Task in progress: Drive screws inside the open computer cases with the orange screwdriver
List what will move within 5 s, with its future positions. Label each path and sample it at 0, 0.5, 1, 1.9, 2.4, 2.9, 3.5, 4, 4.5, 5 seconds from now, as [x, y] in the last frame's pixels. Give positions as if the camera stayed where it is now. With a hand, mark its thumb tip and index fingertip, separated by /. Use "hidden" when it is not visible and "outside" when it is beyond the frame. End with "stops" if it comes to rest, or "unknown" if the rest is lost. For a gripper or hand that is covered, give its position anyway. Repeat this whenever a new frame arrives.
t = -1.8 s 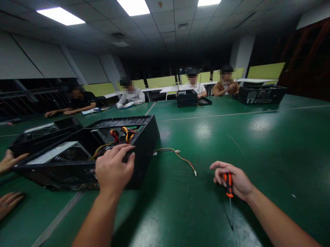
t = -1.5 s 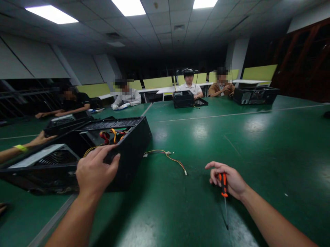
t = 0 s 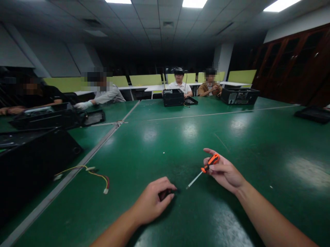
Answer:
orange and black screwdriver: [205, 169] [208, 168] [202, 166] [201, 173] [201, 174] [199, 174] [199, 176] stops
left hand: [172, 195]/[177, 193] [170, 194]/[176, 193] [170, 196]/[175, 195] [170, 198]/[176, 196] [170, 198]/[176, 198] stops
right hand: [209, 167]/[205, 151] [207, 156]/[203, 153] [208, 158]/[205, 156] [206, 157]/[202, 162] [205, 158]/[202, 162] [207, 159]/[202, 160] [204, 161]/[200, 163] stops

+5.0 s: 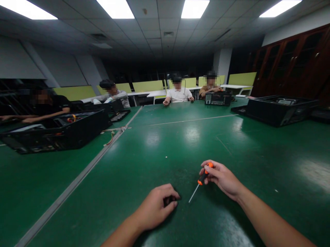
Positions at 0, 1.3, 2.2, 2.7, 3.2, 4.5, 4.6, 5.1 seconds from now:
orange and black screwdriver: [201, 181] [192, 188] [194, 186] [194, 189] stops
left hand: [175, 205]/[180, 204] [175, 190]/[177, 191] [176, 196]/[176, 199] [174, 190]/[176, 191] [174, 191]/[174, 193] [177, 195]/[179, 196] stops
right hand: [205, 166]/[202, 167] [200, 195]/[196, 188] [201, 188]/[200, 181] [201, 195]/[202, 190] [202, 196]/[199, 187] [202, 196]/[198, 190] stops

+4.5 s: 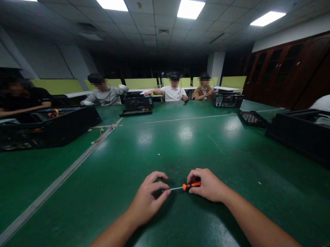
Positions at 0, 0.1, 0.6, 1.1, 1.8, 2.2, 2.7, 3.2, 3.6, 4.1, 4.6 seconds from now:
left hand: [168, 191]/[170, 192] [168, 191]/[170, 193] [167, 191]/[170, 193] [167, 192]/[170, 193] [169, 197]/[172, 199] stops

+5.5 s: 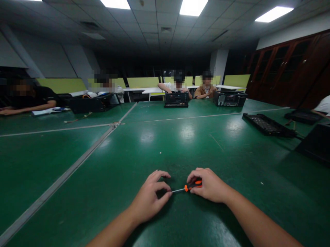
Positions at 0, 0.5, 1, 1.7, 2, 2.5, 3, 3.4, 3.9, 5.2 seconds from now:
orange and black screwdriver: [187, 188] [187, 190] [186, 188] [189, 189] [185, 187] [179, 192] [171, 192] [174, 188] [177, 189] [180, 195]
left hand: [169, 193]/[171, 196] [169, 196]/[172, 198] [169, 195]/[171, 198] [173, 201]/[176, 202] [172, 199]/[171, 197] [171, 194]/[169, 197] [166, 191]/[169, 192] [169, 185]/[169, 189] [173, 192]/[174, 195] [175, 196]/[177, 200]
right hand: [193, 192]/[188, 186] [193, 193]/[188, 186] [192, 190]/[188, 184] [193, 189]/[190, 184] [190, 186]/[189, 184] [183, 196]/[179, 193] [176, 207]/[172, 198] [186, 201]/[181, 195] [187, 191]/[188, 185] [192, 201]/[190, 198]

